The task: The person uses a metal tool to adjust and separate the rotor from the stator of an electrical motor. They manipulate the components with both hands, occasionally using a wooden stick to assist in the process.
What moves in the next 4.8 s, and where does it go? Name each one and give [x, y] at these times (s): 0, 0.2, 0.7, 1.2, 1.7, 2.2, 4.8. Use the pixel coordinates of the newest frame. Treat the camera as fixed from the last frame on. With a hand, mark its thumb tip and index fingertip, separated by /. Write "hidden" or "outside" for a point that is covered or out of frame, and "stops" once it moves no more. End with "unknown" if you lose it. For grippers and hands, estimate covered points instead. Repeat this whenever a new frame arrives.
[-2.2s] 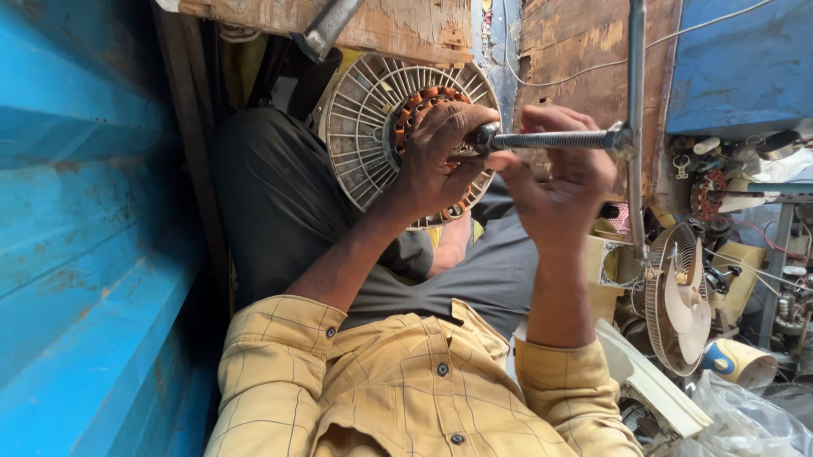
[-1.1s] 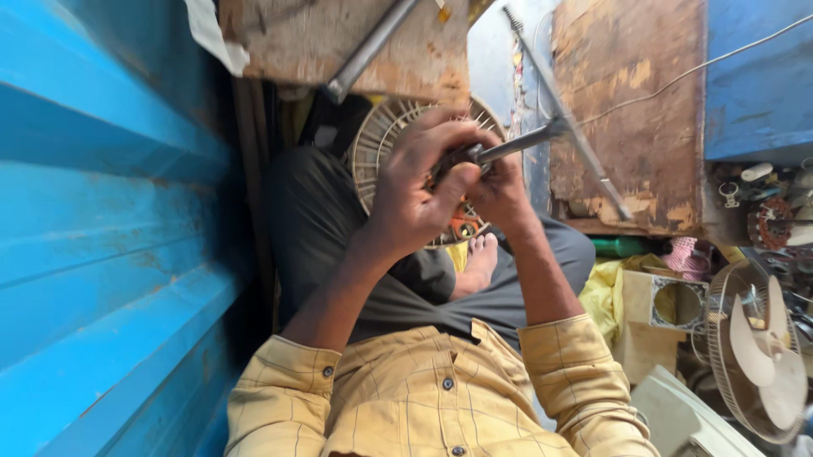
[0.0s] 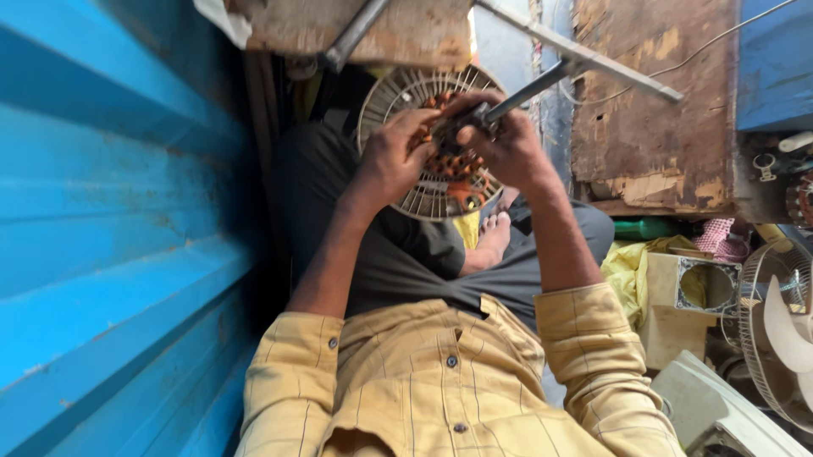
metal bearing puller with T-handle: [521, 96] [513, 103] [526, 98] [532, 100] [544, 109] [535, 118] [494, 107]
left hand: [432, 144]/[438, 110] [438, 135]/[441, 124] [440, 129]/[451, 117] [451, 159]/[437, 111] [483, 154]/[464, 104] [473, 145]/[491, 91] [518, 131]/[516, 108]
right hand: [456, 138]/[453, 107] [455, 143]/[452, 112] [457, 136]/[459, 110] [463, 136]/[469, 107] [521, 123]/[535, 78] [544, 156]/[585, 93] [490, 123]/[539, 62]

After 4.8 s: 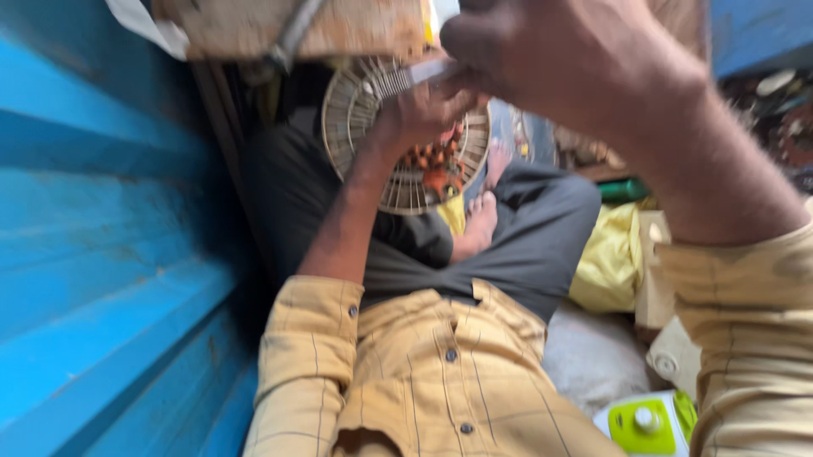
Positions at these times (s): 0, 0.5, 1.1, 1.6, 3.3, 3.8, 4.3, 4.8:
metal bearing puller with T-handle: [451, 76] [477, 76] [473, 59] [474, 81] [525, 92] [494, 53] [480, 99] [472, 107]
grey metal pipe: [299, 28] [299, 28] [299, 28] [299, 28] hidden [303, 90] [351, 92] [334, 74]
left hand: [486, 99]/[481, 74] [484, 86]/[461, 89] stops
right hand: [438, 95]/[485, 17] [496, 88]/[529, 38] [509, 51]/[569, 38] [558, 38]/outside [578, 97]/[562, 86] [568, 61]/[550, 59] [556, 105]/[535, 99] [536, 118]/[513, 118]

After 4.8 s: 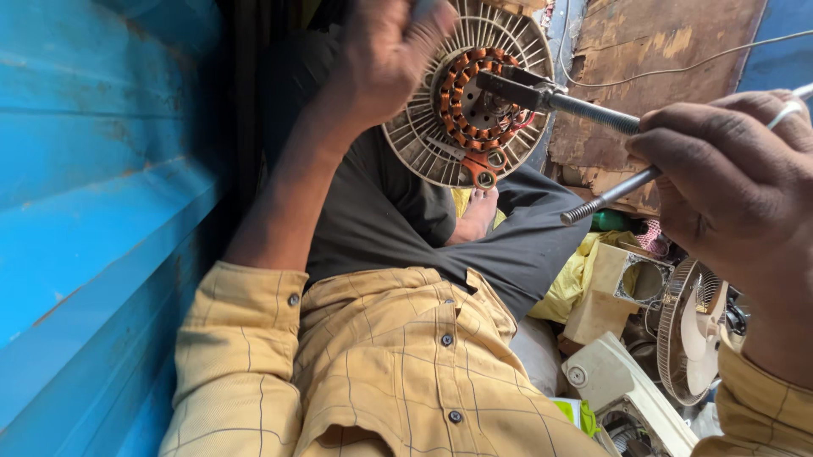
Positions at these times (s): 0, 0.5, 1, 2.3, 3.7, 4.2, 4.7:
metal bearing puller with T-handle: [584, 110] [578, 116] [576, 128] [589, 97] [586, 99] [595, 95] [585, 100]
copper-wound motor stator with shaft: [485, 99] [485, 99] [485, 99] [497, 105] [503, 97] stops
grey metal pipe: [426, 10] [458, 65] [493, 84] hidden hidden hidden hidden
left hand: [455, 60]/[458, 22] [462, 80]/[471, 40] [449, 111]/[473, 59] [485, 128]/[508, 54] unknown
right hand: [648, 148]/[630, 141] [647, 165]/[634, 154] [642, 203]/[628, 166] [683, 122]/[674, 93] [628, 98]/[659, 87] [610, 101]/[660, 89] [610, 122]/[664, 91]

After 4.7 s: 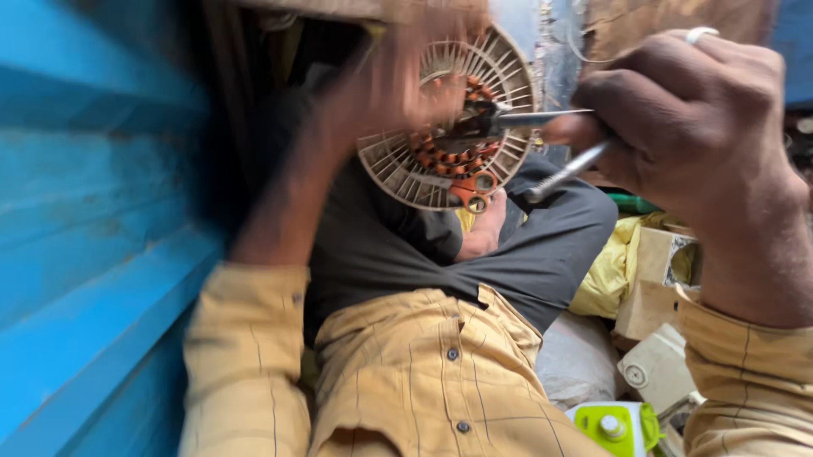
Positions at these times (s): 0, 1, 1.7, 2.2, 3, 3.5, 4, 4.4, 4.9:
metal bearing puller with T-handle: [523, 121] [536, 132] [564, 135] [580, 146] [598, 162] [601, 167] [603, 168] [607, 185] [566, 209]
copper-wound motor stator with shaft: [455, 127] [465, 138] [439, 106] [437, 105] [435, 103] [436, 102] [436, 104] [438, 100] [452, 108]
left hand: [457, 81]/[467, 1] [492, 118]/[490, 103] [509, 138]/[504, 103] [510, 129]/[511, 109] [504, 130]/[508, 117] [508, 126]/[508, 117] [511, 128]/[510, 117] [525, 128]/[520, 122] [541, 144]/[528, 145]
right hand: [549, 138]/[601, 97] [553, 183]/[599, 139] [609, 213]/[632, 168] [637, 235]/[659, 193] [682, 254]/[698, 213] [694, 260]/[707, 218] [705, 261]/[715, 220] [709, 271]/[718, 233] [615, 269]/[603, 241]

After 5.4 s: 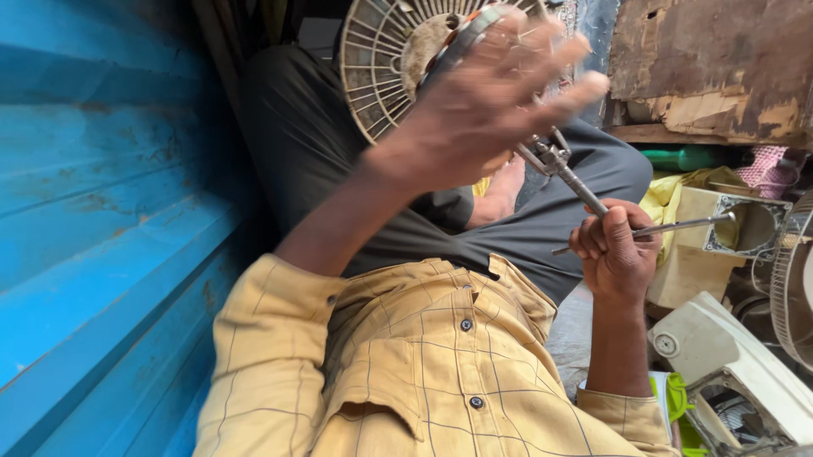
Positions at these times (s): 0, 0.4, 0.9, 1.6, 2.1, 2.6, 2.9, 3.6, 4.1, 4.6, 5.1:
metal bearing puller with T-handle: [574, 184] [570, 179] [562, 180] [540, 174] [534, 172] [518, 178] [520, 173] [540, 165] [642, 183] [648, 199] [602, 239]
copper-wound motor stator with shaft: [467, 53] [474, 56] [459, 42] [439, 38] [435, 40] [440, 36] [442, 26] [452, 17] [439, 21] [451, 24] [442, 36]
left hand: [508, 120]/[575, 83] [477, 79]/[480, 15] [460, 60]/outside [453, 52]/[451, 23] [464, 51]/[451, 46] [463, 48]/[454, 35] [471, 35]/[452, 17] [457, 101]/[514, 67] [460, 97]/[504, 51] [493, 118]/[541, 81] [597, 210]/[599, 204]
right hand: [621, 212]/[596, 213] [618, 219]/[593, 214] [611, 233]/[595, 217] [572, 227]/[569, 208] [556, 226]/[571, 207] [526, 233]/[551, 217] [529, 228]/[555, 213] [555, 222]/[579, 205] [690, 255]/[680, 243] [699, 272]/[685, 256] [667, 277]/[704, 263]

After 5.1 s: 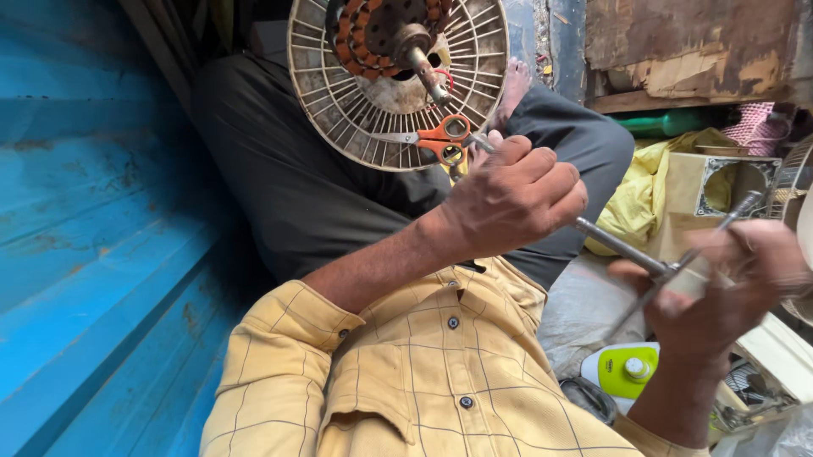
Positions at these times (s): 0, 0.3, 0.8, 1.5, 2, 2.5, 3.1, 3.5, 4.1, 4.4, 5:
metal bearing puller with T-handle: [578, 222] [562, 228] [521, 214] [535, 199] [509, 179] [498, 164] [492, 161] [487, 158] [497, 154] [502, 151] [494, 142]
left hand: [567, 193]/[568, 187] [550, 196]/[548, 195] [524, 174]/[504, 179] [445, 182]/[433, 134] [482, 158]/[520, 129] [464, 131]/[512, 104] [459, 125]/[513, 112] [443, 127]/[503, 104] [453, 119]/[505, 114] [451, 112]/[501, 110] [451, 114]/[507, 89]
right hand: [649, 255]/[686, 236] [652, 306]/[670, 269] [591, 288]/[558, 250] [615, 278]/[585, 246] [577, 273]/[563, 230] [574, 254]/[553, 209] [564, 256]/[544, 219] [566, 253]/[546, 227] [575, 234]/[590, 228] [550, 263]/[615, 208] [567, 241]/[589, 228]

